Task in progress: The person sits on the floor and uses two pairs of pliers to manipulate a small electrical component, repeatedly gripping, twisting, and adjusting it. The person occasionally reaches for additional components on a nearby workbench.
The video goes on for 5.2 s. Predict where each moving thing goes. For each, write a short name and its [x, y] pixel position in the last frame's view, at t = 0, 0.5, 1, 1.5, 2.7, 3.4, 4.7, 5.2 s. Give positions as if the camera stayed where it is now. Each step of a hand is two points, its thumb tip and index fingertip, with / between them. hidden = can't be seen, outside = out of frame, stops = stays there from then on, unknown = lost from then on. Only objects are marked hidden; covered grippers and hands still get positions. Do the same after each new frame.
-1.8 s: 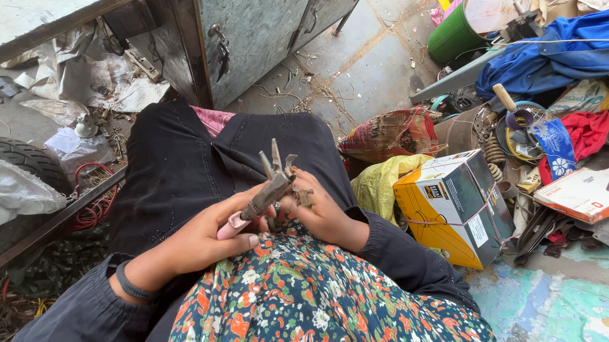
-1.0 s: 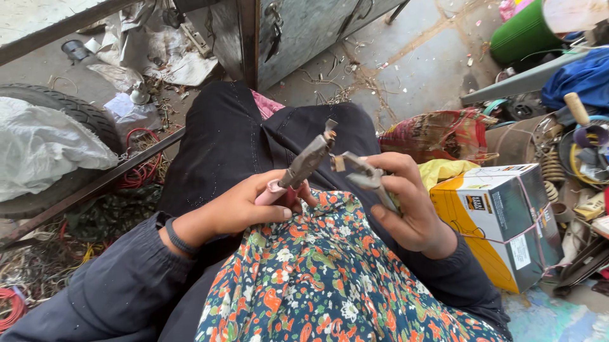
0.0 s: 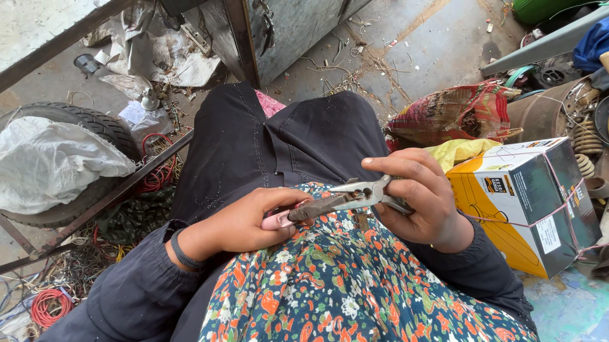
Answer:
pink-handled pliers: [304, 213] [304, 216] [302, 229] [315, 196] [313, 211] [321, 205] stops
silver metal pliers: [373, 193] [377, 199] [377, 219] [380, 176] [415, 195] [415, 198] [412, 197] [409, 198]
small metal electrical component: [356, 195] [355, 207] [356, 234] [373, 179] [368, 204] [379, 190] stops
left hand: [292, 232]/[313, 212] [292, 228]/[312, 203] [282, 242]/[313, 226] [296, 218]/[314, 199] [279, 238]/[307, 225] [293, 228]/[317, 208] stops
right hand: [370, 199]/[391, 191] [374, 209]/[397, 189] [370, 207]/[383, 192] [384, 179]/[365, 141] [384, 173]/[379, 155] [376, 196]/[386, 183] [378, 194]/[389, 183] [374, 189]/[388, 177]

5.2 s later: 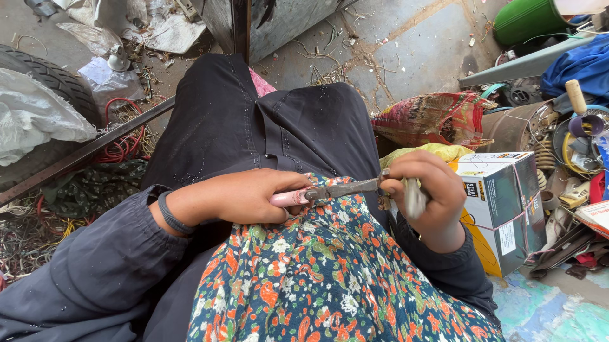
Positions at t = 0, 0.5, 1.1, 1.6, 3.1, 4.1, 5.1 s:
pink-handled pliers: [320, 193] [317, 192] [319, 190] [322, 189] [320, 192] [297, 189] [303, 177]
silver metal pliers: [413, 196] [408, 206] [412, 188] [416, 184] [419, 199] [470, 152] [472, 181]
small metal electrical component: [383, 182] [380, 181] [383, 179] [385, 176] [384, 185] [353, 186] [354, 167]
left hand: [288, 219]/[311, 199] [282, 218]/[309, 202] [288, 216]/[313, 196] [294, 216]/[321, 187] [286, 215]/[312, 200] [275, 214]/[304, 194] [283, 207]/[307, 191]
right hand: [378, 183]/[393, 172] [379, 179]/[391, 171] [383, 181]/[391, 172] [382, 175]/[395, 171] [385, 184]/[391, 176] [442, 161]/[442, 162] [454, 185]/[456, 189]

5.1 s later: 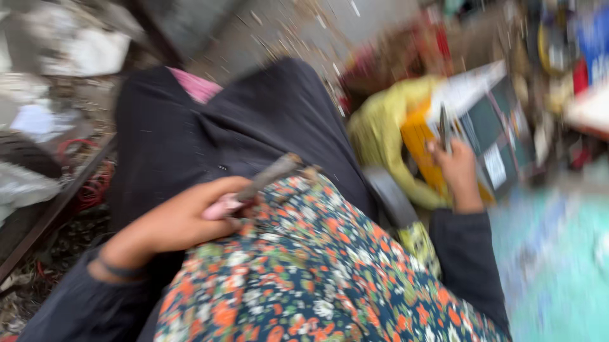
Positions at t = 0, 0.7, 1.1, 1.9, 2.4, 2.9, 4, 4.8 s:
pink-handled pliers: [249, 190] [223, 156] [202, 133] [198, 124] [182, 109] [191, 108] [288, 159] [278, 171]
silver metal pliers: [444, 133] outside outside outside outside hidden [420, 60] [354, 44]
small metal electrical component: [301, 163] [263, 116] [218, 85] [211, 76] [197, 57] [206, 59] [344, 108] [326, 118]
left hand: [235, 229]/[258, 203] [221, 198]/[235, 175] [215, 165]/[220, 144] [204, 149]/[210, 128] [187, 136]/[195, 122] [197, 145]/[202, 117] [279, 213]/[309, 167] [271, 226]/[316, 161]
right hand: [428, 142]/[431, 145] outside outside outside outside unknown

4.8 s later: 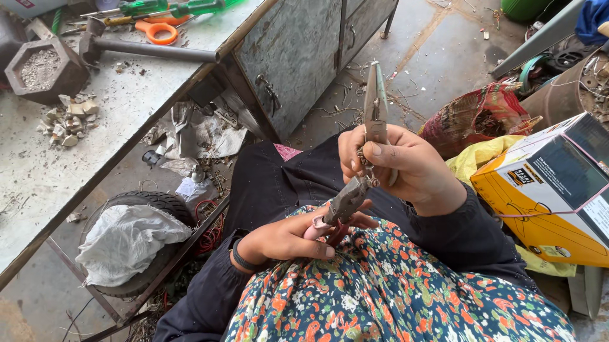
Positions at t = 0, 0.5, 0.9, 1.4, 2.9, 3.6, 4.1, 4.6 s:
pink-handled pliers: [336, 212] [341, 221] [343, 220] [343, 217] [260, 162] [269, 164] [265, 161] [273, 163]
silver metal pliers: [376, 119] [364, 127] [360, 134] [361, 128] [352, 170] [335, 166] [328, 166] [341, 166]
small metal electrical component: [367, 169] [366, 181] [366, 187] [366, 182] [285, 146] [295, 152] [293, 148] [301, 152]
left hand: [331, 256]/[368, 204] [336, 264]/[371, 217] [335, 262]/[369, 215] [338, 258]/[356, 238] [256, 175]/[246, 149] [258, 174]/[252, 148] [250, 169]/[246, 143] [254, 170]/[256, 148]
right hand: [374, 147]/[362, 166] [367, 153]/[364, 179] [365, 164]/[360, 189] [363, 154]/[359, 183] [347, 185]/[329, 168] [344, 168]/[326, 153] [347, 179]/[317, 152] [340, 189]/[340, 173]

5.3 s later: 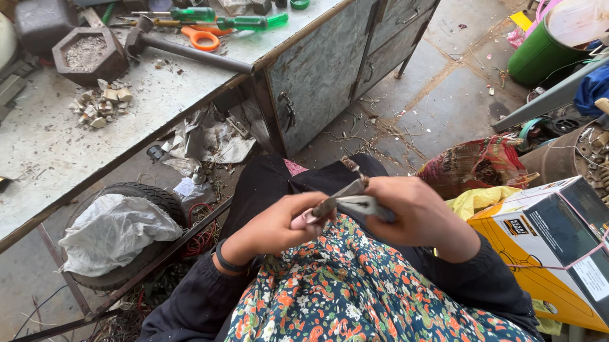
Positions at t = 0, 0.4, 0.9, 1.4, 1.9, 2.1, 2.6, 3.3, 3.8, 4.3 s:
pink-handled pliers: [324, 207] [326, 190] [327, 184] [328, 179] [327, 174] [327, 175] [317, 179] [311, 182] stops
silver metal pliers: [367, 205] [394, 174] [404, 169] [391, 161] [389, 170] [382, 175] [370, 188] [367, 193] [361, 193] [372, 180]
small metal electrical component: [356, 172] [359, 163] [350, 157] [351, 152] [356, 153] [355, 156] [344, 173] [333, 177] [329, 177] [336, 175]
left hand: [318, 230]/[331, 217] [320, 214]/[329, 188] [320, 206]/[323, 181] [317, 199]/[322, 175] [312, 194]/[316, 170] [313, 192]/[316, 167] [296, 184]/[304, 163] [293, 193]/[305, 164] [293, 190]/[303, 163] [291, 190]/[298, 162]
right hand: [368, 217]/[358, 195] [394, 202]/[396, 170] [388, 190]/[383, 157] [384, 192]/[371, 152] [372, 208]/[378, 158] [368, 212]/[375, 165] [372, 215]/[369, 179] [347, 261]/[358, 185] [357, 227]/[357, 188] [374, 191]/[375, 148]

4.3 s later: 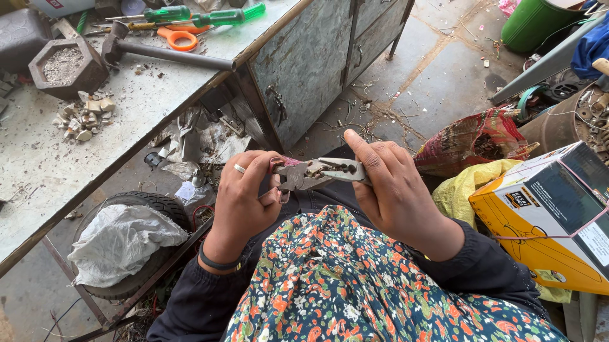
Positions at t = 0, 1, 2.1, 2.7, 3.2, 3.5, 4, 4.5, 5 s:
pink-handled pliers: [293, 177] [334, 213] [331, 185] [332, 186] [336, 193] stops
silver metal pliers: [352, 171] [379, 178] [421, 155] [418, 160] [421, 167] [422, 150] [418, 161] [419, 160] [417, 155]
small metal electrical component: [316, 169] [358, 190] [375, 163] [375, 161] [377, 160] [379, 162] [377, 161] [375, 158] [371, 158]
left hand: [274, 188]/[278, 159] [330, 248]/[344, 236] [316, 200]/[317, 179] [318, 202]/[322, 180] [322, 215]/[333, 191] [323, 223]/[339, 206] [325, 228]/[340, 213] [329, 236]/[344, 220] [329, 232]/[342, 217]
right hand: [355, 182]/[351, 138] [369, 155]/[363, 135] [378, 172]/[383, 158] [377, 168]/[383, 156] [376, 171]/[378, 162] [379, 174]/[386, 159] [377, 166]/[380, 159] [374, 174]/[376, 164] [377, 170]/[376, 160]

